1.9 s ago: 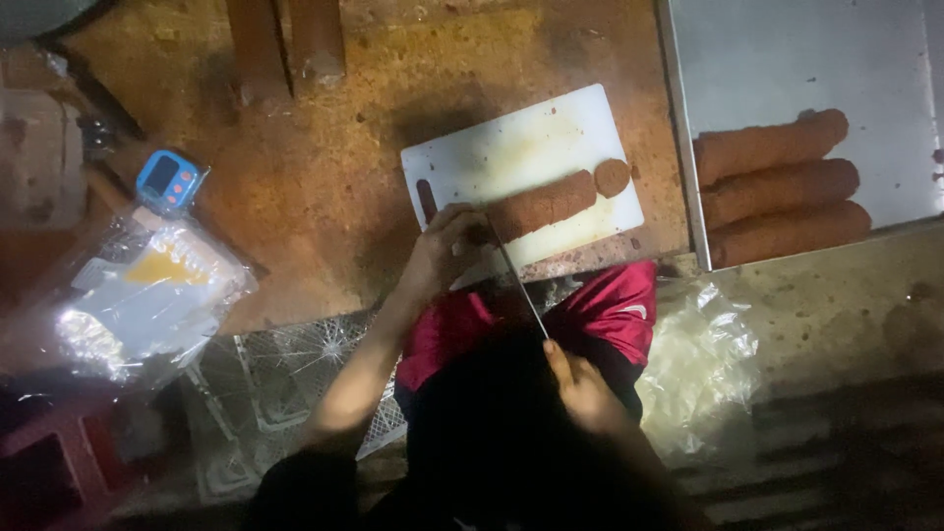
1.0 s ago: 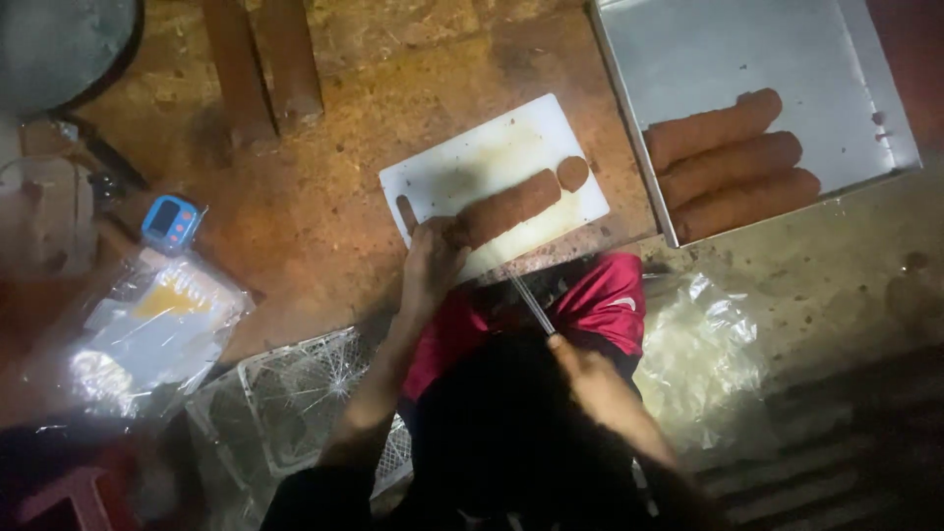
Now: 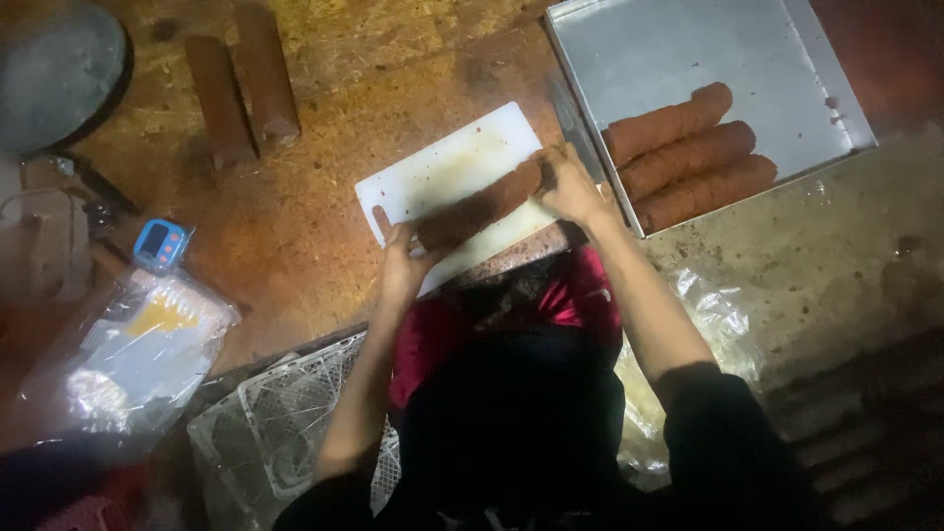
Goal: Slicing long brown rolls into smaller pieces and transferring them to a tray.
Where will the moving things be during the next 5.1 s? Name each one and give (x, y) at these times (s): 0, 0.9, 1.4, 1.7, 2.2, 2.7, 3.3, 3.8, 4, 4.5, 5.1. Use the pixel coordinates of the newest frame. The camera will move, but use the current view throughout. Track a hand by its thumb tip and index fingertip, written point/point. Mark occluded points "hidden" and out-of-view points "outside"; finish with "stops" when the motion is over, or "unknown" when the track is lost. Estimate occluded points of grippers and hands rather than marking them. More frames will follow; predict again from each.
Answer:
long brown roll: (476, 208) (786, 79) (759, 126) (756, 122) (771, 125) stops
long brown roll: (267, 72) (267, 72) (267, 72) (267, 72) (267, 72) (268, 84) (467, 187) (443, 235) (438, 235) (466, 203) (479, 197)
clear plastic wrapper: (267, 75) (267, 75) (267, 75) (267, 75) (267, 75) (268, 87) (465, 192) (456, 234) (510, 214) (734, 299) hidden
left hand: (449, 249)/(427, 221) (708, 68)/(764, 35) (761, 71)/(750, 67) (751, 89)/(737, 71) (543, 30)/outside (293, 101)/(238, 84) (466, 245)/(402, 186) (440, 217)/(411, 209) (440, 248)/(421, 226) (478, 225)/(463, 184) (500, 210)/(479, 181)
right hand: (538, 205)/(532, 163) (800, 132)/(876, 73) (811, 156)/(835, 157) (781, 150)/(792, 149) (772, 292)/(813, 294) (721, 373)/(732, 361) (445, 191)/(463, 176) (466, 188)/(453, 191) (532, 173)/(510, 165) (754, 350)/(744, 340) (668, 409)/(675, 410)

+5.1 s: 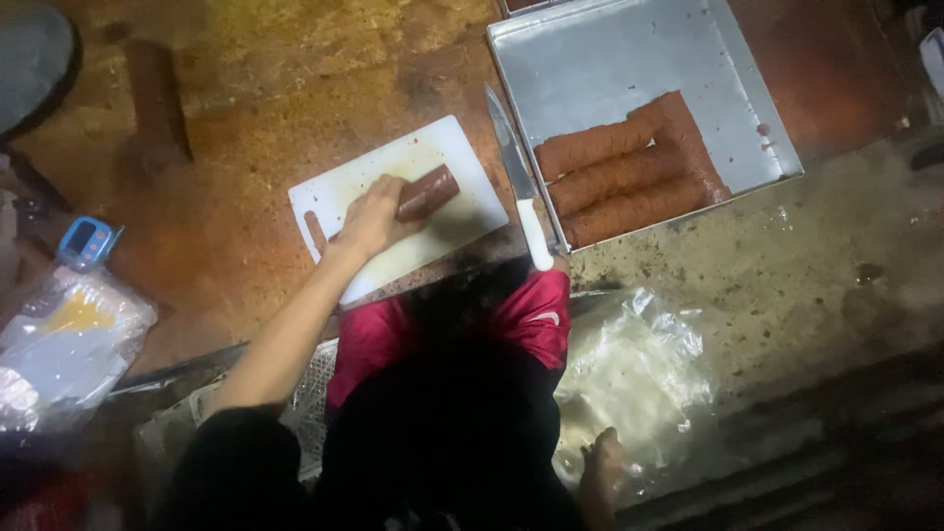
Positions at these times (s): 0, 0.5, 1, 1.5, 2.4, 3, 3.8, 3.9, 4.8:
white-handled kitchen knife: (519, 180) (512, 181) (489, 224) (476, 260) (477, 272) (448, 241) (469, 289) (461, 285) (454, 270)
left hand: (423, 226)/(403, 196) (457, 221)/(435, 194) (446, 219)/(442, 198) (447, 217)/(440, 199) (432, 223)/(432, 196) (437, 225)/(435, 205) (421, 235)/(418, 210) (420, 233)/(417, 211) (424, 227)/(419, 203)
right hand: (606, 431)/(615, 432) (513, 239)/(532, 202) (497, 250)/(510, 268) (490, 297)/(502, 308) (491, 299)/(494, 321) (458, 265)/(467, 287) (484, 330)/(493, 348) (475, 321)/(486, 338) (475, 327)/(468, 295)

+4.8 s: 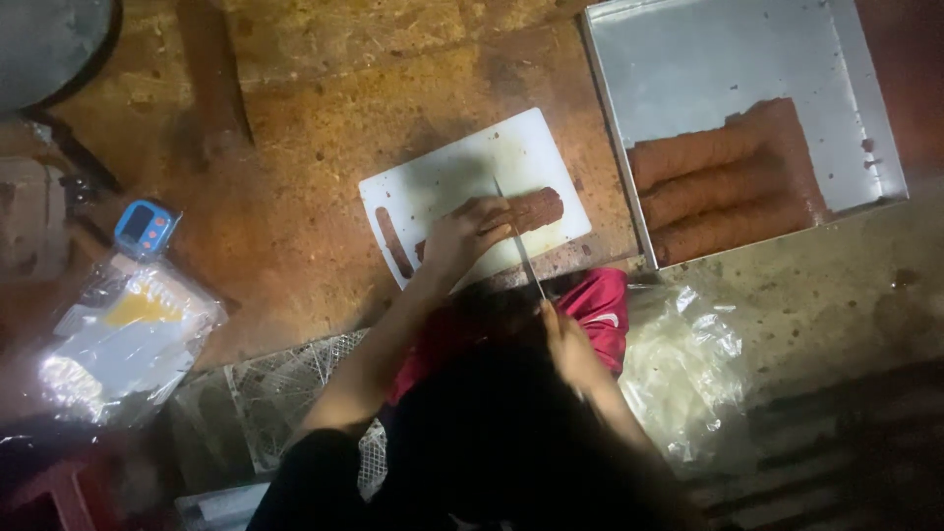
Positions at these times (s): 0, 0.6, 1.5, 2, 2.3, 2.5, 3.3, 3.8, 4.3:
white-handled kitchen knife: (531, 274) (536, 303) (532, 310) (524, 312) (512, 289) (473, 211) (512, 312) (461, 226) (514, 327)
left hand: (509, 230)/(505, 204) (493, 243)/(493, 220) (494, 242)/(493, 213) (481, 248)/(478, 229) (478, 242)/(477, 229) (479, 246)/(479, 225) (467, 258)/(466, 234) (466, 255)/(463, 231) (456, 265)/(447, 235)
right hand: (546, 333)/(539, 297) (546, 343)/(548, 350) (549, 354)/(551, 372) (547, 361)/(540, 363) (534, 353)/(528, 325) (487, 237)/(483, 261) (537, 364)/(531, 363) (473, 255)/(470, 276) (535, 369)/(540, 388)

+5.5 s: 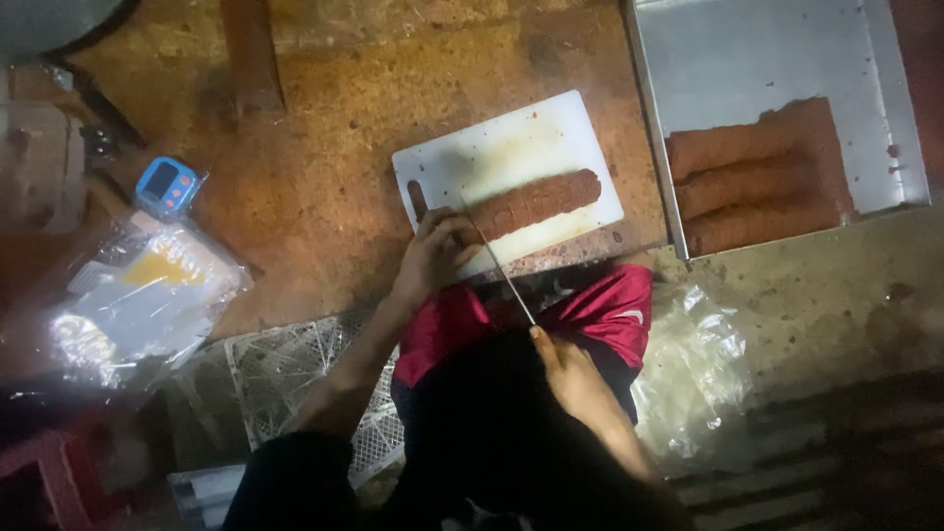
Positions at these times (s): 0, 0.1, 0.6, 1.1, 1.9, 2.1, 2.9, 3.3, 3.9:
white-handled kitchen knife: (515, 291) (514, 289) (468, 213) (548, 290) (611, 146) (618, 158) stops
long brown roll: (519, 209) (519, 209) (524, 206) (528, 206) (557, 199) (800, 108) (869, 155) stops
long brown roll: (252, 53) (252, 53) (252, 53) (252, 53) (252, 53) (252, 53) (252, 53) (271, 20) (421, 123)
clear plastic wrapper: (252, 56) (252, 56) (252, 56) (252, 56) (252, 56) (252, 56) (252, 56) (271, 24) (421, 116)
left hand: (476, 249)/(465, 228) (474, 247)/(464, 228) (478, 250)/(468, 232) (468, 236)/(460, 207) (541, 227)/(534, 173) (718, 105)/(767, 63) (756, 77)/(829, 54) (312, 15)/outside (407, 195)/(394, 177)
right hand: (534, 330)/(532, 353) (531, 331)/(529, 350) (482, 247)/(487, 261) (568, 331)/(562, 346) (602, 225)/(612, 169) (804, 184)/(862, 126) (911, 219)/outside (771, 377)/(809, 364) (467, 185)/(452, 159)

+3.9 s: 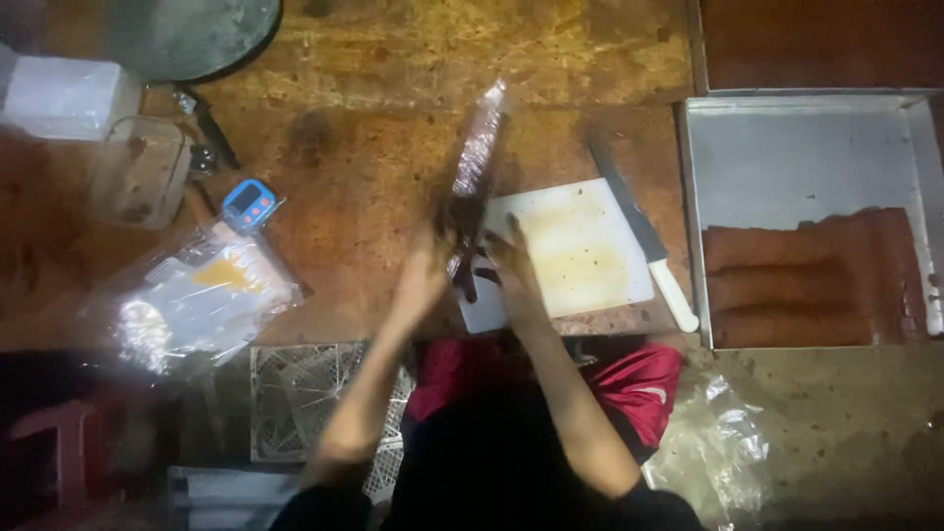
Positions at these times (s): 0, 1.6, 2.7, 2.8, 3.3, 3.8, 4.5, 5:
white-handled kitchen knife: (646, 239) (646, 239) (636, 237) (637, 268) (635, 335) (628, 311) (613, 335) (634, 352)
long brown roll: (472, 177) (550, 250) (556, 269) (555, 269) (558, 269) (553, 259) (559, 265) (555, 267)
clear plastic wrapper: (474, 171) (736, 446) hidden hidden hidden hidden hidden hidden
left hand: (449, 238)/(440, 220) (560, 279)/(546, 233) (603, 273)/(607, 245) (600, 276)/(602, 246) (605, 277)/(605, 256) (596, 268)/(602, 247) (600, 268)/(605, 244) (586, 276)/(590, 253)
right hand: (506, 240)/(496, 214) (739, 502)/(747, 495) (637, 292)/(659, 270) (629, 300)/(647, 294) (644, 381)/(633, 397) (638, 356)/(626, 374) (618, 376)/(609, 377) (647, 405)/(631, 413)

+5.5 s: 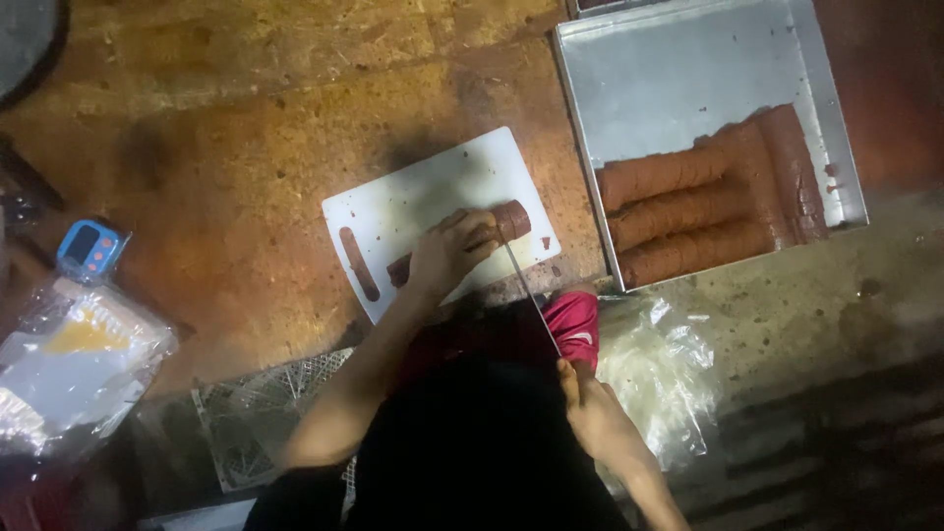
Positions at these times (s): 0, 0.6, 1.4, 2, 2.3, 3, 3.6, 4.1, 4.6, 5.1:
white-handled kitchen knife: (540, 314) (529, 288) (522, 301) (528, 330) (509, 280) (494, 264) (521, 324) (509, 327) (464, 229) (471, 253)
left hand: (491, 243)/(490, 223) (494, 239)/(491, 214) (501, 243)/(491, 217) (483, 252)/(482, 229) (485, 245)/(481, 225) (485, 243)/(481, 221) (475, 260)/(466, 227) (470, 261)/(467, 238) (469, 250)/(467, 227) (470, 250)/(467, 230)
right hand: (566, 367)/(555, 366) (538, 316)/(539, 324) (536, 334)/(531, 340) (550, 375)/(540, 382) (517, 304)/(514, 316) (506, 288)/(505, 297) (536, 366)/(531, 396) (527, 368)/(521, 386) (472, 252)/(470, 282) (485, 281)/(481, 310)

